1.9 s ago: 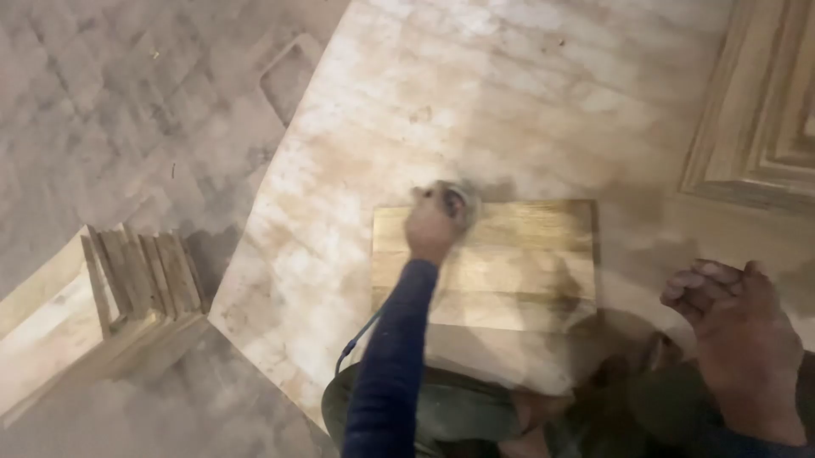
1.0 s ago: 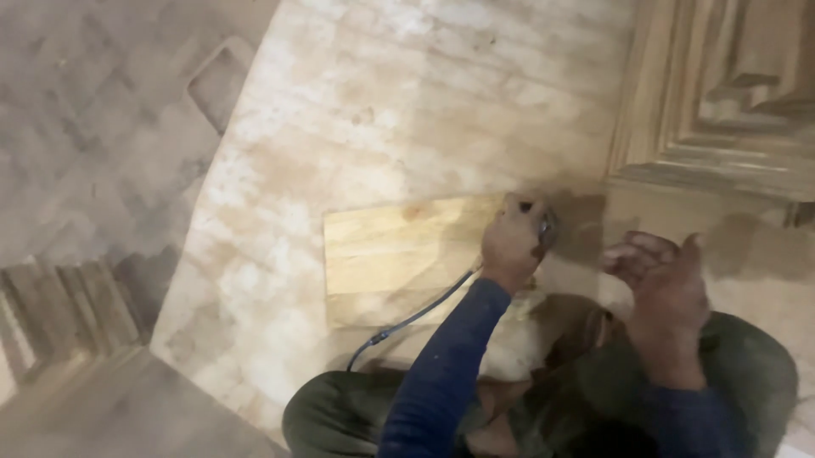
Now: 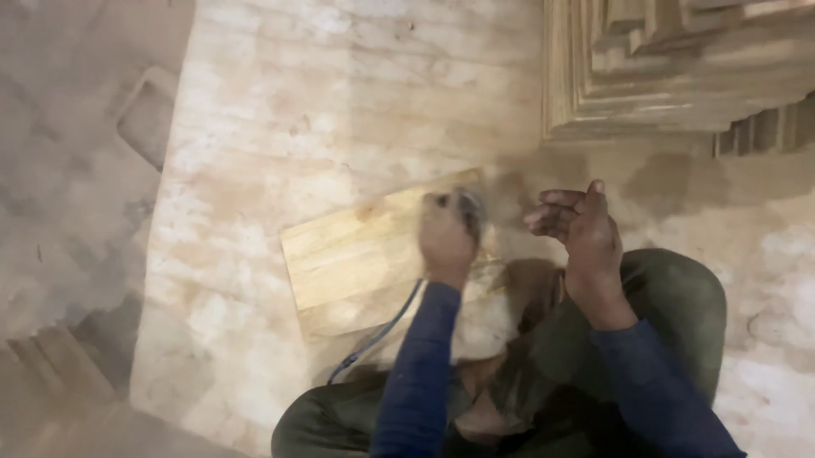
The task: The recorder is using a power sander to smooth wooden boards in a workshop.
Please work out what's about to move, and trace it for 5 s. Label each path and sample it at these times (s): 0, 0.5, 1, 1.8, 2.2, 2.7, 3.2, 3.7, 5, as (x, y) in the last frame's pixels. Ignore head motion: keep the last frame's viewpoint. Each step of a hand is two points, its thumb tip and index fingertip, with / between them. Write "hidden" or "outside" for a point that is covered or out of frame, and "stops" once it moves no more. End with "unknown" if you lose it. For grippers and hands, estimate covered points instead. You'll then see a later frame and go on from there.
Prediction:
round power sander with blue hose: (461, 214) (365, 254) (336, 255) (359, 272) (329, 283) (481, 262) (316, 309) (442, 274) (300, 245)
left hand: (470, 216)/(457, 189) (380, 256)/(360, 239) (347, 252)/(321, 238) (374, 277)/(358, 262) (345, 284)/(324, 271) (490, 276)/(493, 248) (334, 317)/(316, 298) (454, 295)/(455, 274) (312, 242)/(291, 229)
right hand: (603, 184)/(547, 201) (600, 186)/(550, 202) (589, 186)/(539, 204) (591, 188)/(544, 205) (585, 187)/(536, 206) (594, 185)/(547, 203) (595, 182)/(547, 201) (596, 185)/(544, 202) (579, 191)/(547, 209)

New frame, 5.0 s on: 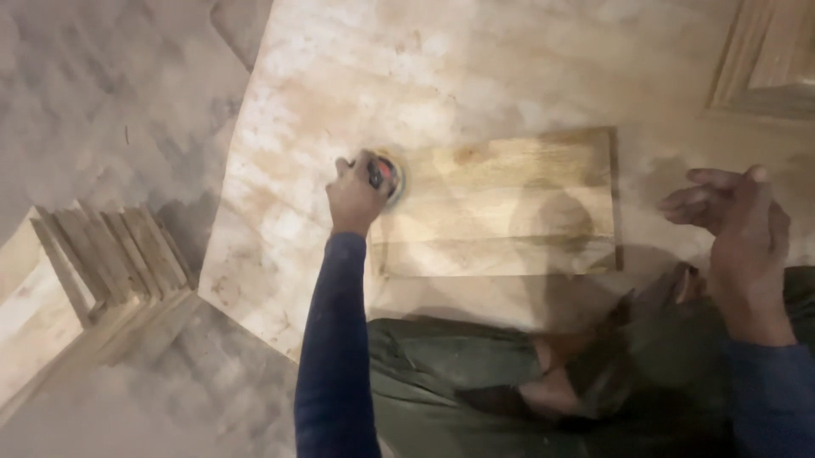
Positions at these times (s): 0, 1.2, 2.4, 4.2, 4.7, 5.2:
round power sander with blue hose: (378, 176) (570, 115) (365, 191) (490, 154) (431, 178) (378, 199)
left hand: (391, 174)/(372, 156) (581, 128)/(582, 94) (377, 192)/(353, 178) (505, 154)/(495, 140) (490, 201)/(480, 196) (388, 183)/(384, 184)
right hand: (763, 173)/(693, 187) (752, 169)/(684, 172) (742, 157)/(669, 172) unknown

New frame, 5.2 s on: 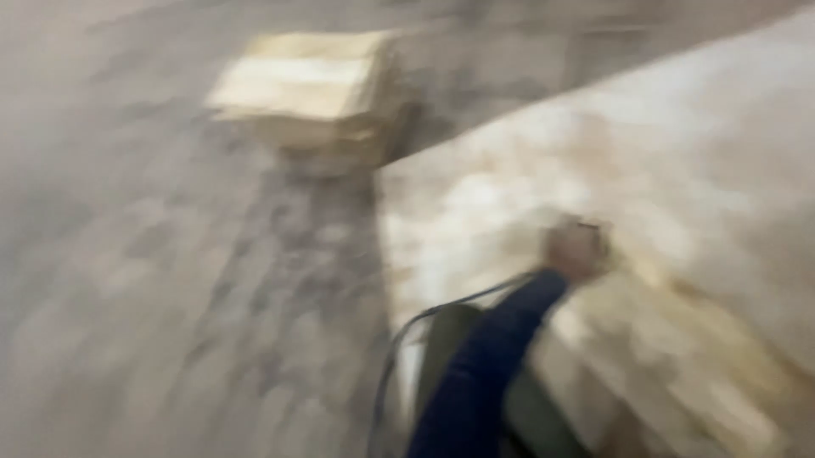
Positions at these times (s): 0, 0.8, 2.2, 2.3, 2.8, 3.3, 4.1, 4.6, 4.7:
round power sander with blue hose: (586, 242) (758, 373) (626, 281) (579, 254) (737, 382) (647, 372) (488, 249) (477, 258) (478, 254)
pale wooden board with knot and grooved back: (662, 356) (662, 356) (662, 356) (662, 356) (662, 356) (662, 356) (659, 341) (693, 352) (692, 335)
left hand: (610, 240)/(602, 237) (773, 384)/(778, 371) (639, 300)/(641, 272) (593, 263)/(590, 237) (740, 392)/(763, 366) (634, 393)/(668, 378) (496, 253)/(484, 226) (489, 259)/(469, 230) (489, 259)/(468, 229)
right hand: outside/(752, 446) outside outside outside outside outside (764, 408)/(774, 425) (785, 428)/(809, 418) outside/(803, 431)

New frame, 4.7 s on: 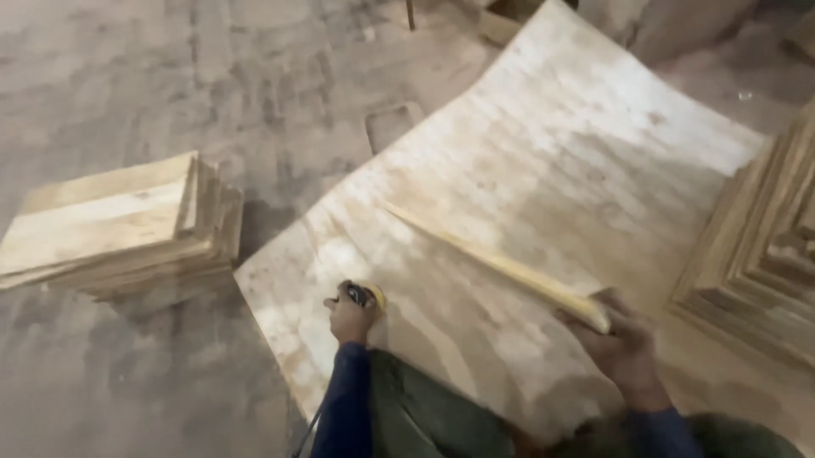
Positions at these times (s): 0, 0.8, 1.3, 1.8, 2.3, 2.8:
round power sander with blue hose: (363, 299) (368, 296) (416, 269) (443, 242) (594, 274) (494, 282)
pale wooden board with knot and grooved back: (497, 265) (522, 283) (530, 276) stops
left hand: (373, 300)/(347, 282) (377, 291)/(352, 283) (425, 268)/(413, 255) (448, 232)/(438, 224) (607, 284)/(609, 261) (501, 287)/(502, 271)
right hand: (573, 322)/(576, 295) (607, 313)/(619, 300) (626, 279)/(639, 272) (639, 261)/(654, 252) (675, 253)/(689, 247) (630, 281)/(648, 266)

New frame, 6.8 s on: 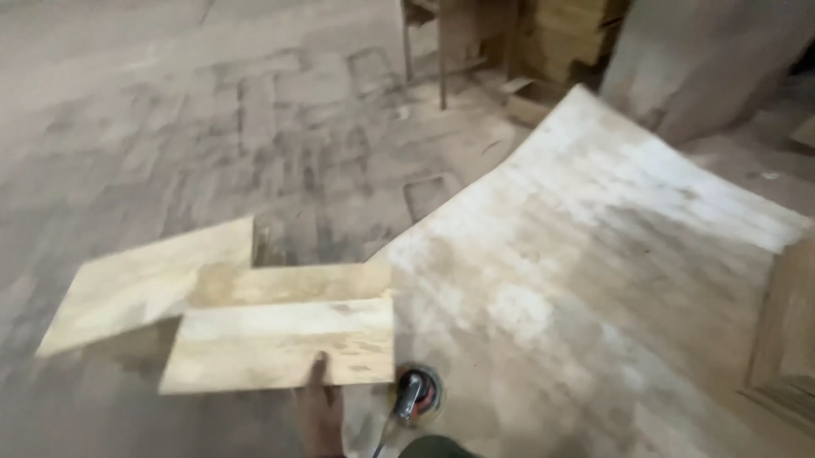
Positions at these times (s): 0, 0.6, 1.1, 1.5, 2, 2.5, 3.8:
round power sander with blue hose: (415, 392) (415, 392) (415, 392) (436, 373) (622, 378) (628, 361) (599, 304)
wooden board with white center stripe: (288, 324) (532, 331) (559, 352) stops
left hand: (331, 371)/(321, 345) (549, 390)/(546, 370) (484, 383)/(469, 363) (450, 372)/(429, 351) (643, 391)/(635, 359) (650, 370)/(645, 350) (612, 304)/(601, 284)
right hand: (763, 374)/(773, 339) (760, 420)/(777, 395) (664, 446)/(673, 423) (653, 444)/(656, 428) outside outside outside

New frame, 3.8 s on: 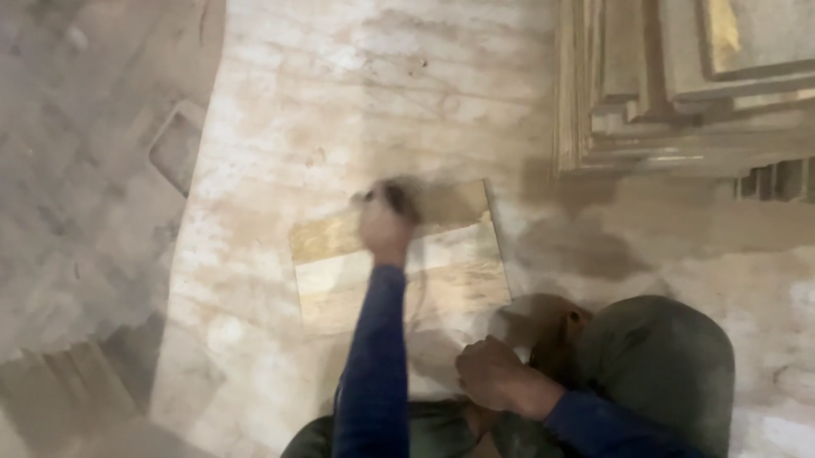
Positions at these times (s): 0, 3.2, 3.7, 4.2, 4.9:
round power sander with blue hose: (396, 202) hidden (467, 226) (345, 239) (420, 197)
right hand: (464, 384)/(474, 379) (550, 249)/(543, 240) (551, 188)/(553, 180) (548, 204)/(558, 187) (531, 196)/(543, 177)

